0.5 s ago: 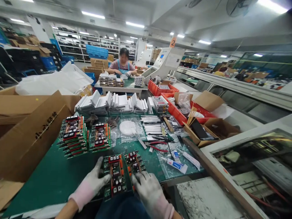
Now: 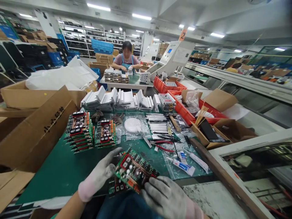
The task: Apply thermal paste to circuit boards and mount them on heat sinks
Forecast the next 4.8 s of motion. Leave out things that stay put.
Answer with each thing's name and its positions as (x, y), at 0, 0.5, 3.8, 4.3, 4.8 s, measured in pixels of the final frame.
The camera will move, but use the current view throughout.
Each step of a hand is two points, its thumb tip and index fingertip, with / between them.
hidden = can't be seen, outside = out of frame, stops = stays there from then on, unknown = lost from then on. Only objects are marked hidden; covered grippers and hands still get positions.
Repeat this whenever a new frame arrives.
green circuit board with orange connectors: (136, 171) (134, 163) hidden hidden (142, 191)
white and blue paste tube: (183, 167) (183, 167) (177, 170) (170, 168) (174, 176)
left hand: (121, 166)/(121, 152) (130, 177)/(124, 160) unknown
right hand: (148, 193)/(137, 193) (149, 161)/(149, 146) (196, 177)/(185, 167) (185, 170)/(172, 161) (188, 183)/(180, 174)

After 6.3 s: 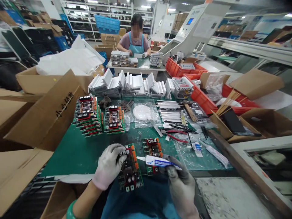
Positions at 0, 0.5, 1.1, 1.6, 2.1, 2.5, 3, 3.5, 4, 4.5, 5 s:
green circuit board with orange connectors: (130, 168) (128, 166) (129, 167) (128, 166) (128, 166) (127, 165) (128, 164) (128, 162) (128, 164) stops
white and blue paste tube: (158, 162) (138, 163) (135, 162) (145, 163) (141, 165) (145, 163) (158, 176) (152, 174) (152, 173) (142, 152) (135, 150)
left hand: (124, 153)/(124, 150) (130, 175)/(128, 154) (131, 173)/(128, 155) (131, 174)/(127, 156) (134, 195)/(131, 164) (131, 186)/(128, 166) (133, 178)/(131, 175) (133, 174)/(134, 176) (132, 180)/(128, 174) (126, 181)/(127, 176) (126, 182)/(126, 177)
right hand: (167, 165)/(166, 159) (147, 166)/(141, 162) (144, 164)/(137, 161) (155, 166)/(150, 162) (148, 166)/(143, 162) (153, 163)/(149, 159) (169, 177)/(165, 173) (162, 176)/(157, 171) (161, 172)/(155, 168) (149, 152)/(145, 149) (138, 148)/(135, 146)

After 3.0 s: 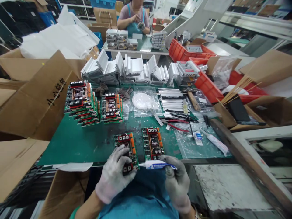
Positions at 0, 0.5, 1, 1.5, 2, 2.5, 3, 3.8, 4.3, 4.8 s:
green circuit board with orange connectors: (126, 153) (127, 151) (127, 153) (126, 154) (126, 154) (125, 154) (117, 132) (109, 101) stops
green circuit board with orange connectors: (153, 145) (153, 145) (153, 145) (153, 145) (153, 145) (153, 145) (153, 145) (153, 145) (146, 169) (141, 173)
white and blue paste tube: (157, 165) (151, 164) (151, 162) (141, 143) (133, 140) (133, 140) (175, 143) (179, 145) (184, 156) (173, 166)
left hand: (132, 166)/(129, 164) (132, 163)/(132, 165) (131, 168)/(127, 163) (124, 169)/(125, 165) (124, 170)/(125, 166) (124, 170)/(125, 165) (109, 150)/(112, 145) (149, 134)/(149, 129) (141, 155)/(150, 155) (141, 165)/(145, 164)
right hand: (168, 166)/(164, 162) (161, 166)/(156, 161) (161, 162)/(155, 158) (148, 142)/(144, 139) (137, 138)/(133, 136) (139, 137)/(136, 134) (184, 141)/(184, 139) (188, 146)/(186, 143) (198, 160)/(191, 154) (184, 173)/(179, 164)

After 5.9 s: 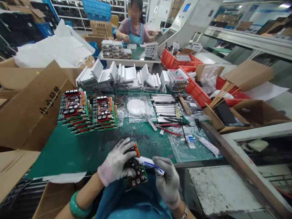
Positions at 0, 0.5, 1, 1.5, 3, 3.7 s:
green circuit board with orange connectors: (134, 167) (133, 166) (134, 166) (135, 164) (132, 160) (132, 163)
white and blue paste tube: (150, 164) (146, 162) (150, 158) (151, 166) (153, 170) (155, 152)
left hand: (136, 175)/(135, 154) (137, 174)/(135, 155) (137, 173)/(134, 154) (138, 196)/(137, 162) (128, 177)/(129, 171) (128, 182)/(130, 176)
right hand: (158, 167)/(153, 163) (153, 163)/(148, 160) (158, 160)/(154, 158) (161, 168)/(155, 164) (160, 168)/(155, 165) (162, 152)/(159, 148)

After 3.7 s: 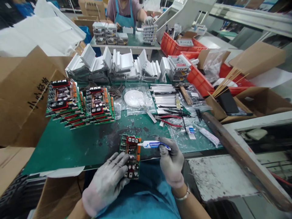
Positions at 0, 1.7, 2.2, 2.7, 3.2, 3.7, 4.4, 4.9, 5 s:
white and blue paste tube: (154, 145) (178, 138) stops
thin black stick: hidden (184, 122) (173, 132) (159, 143) (156, 142) stops
right hand: (161, 145)/(158, 141) (188, 133)/(187, 135) (186, 118)/(187, 124) (149, 143)/(151, 141) (145, 142)/(144, 143) stops

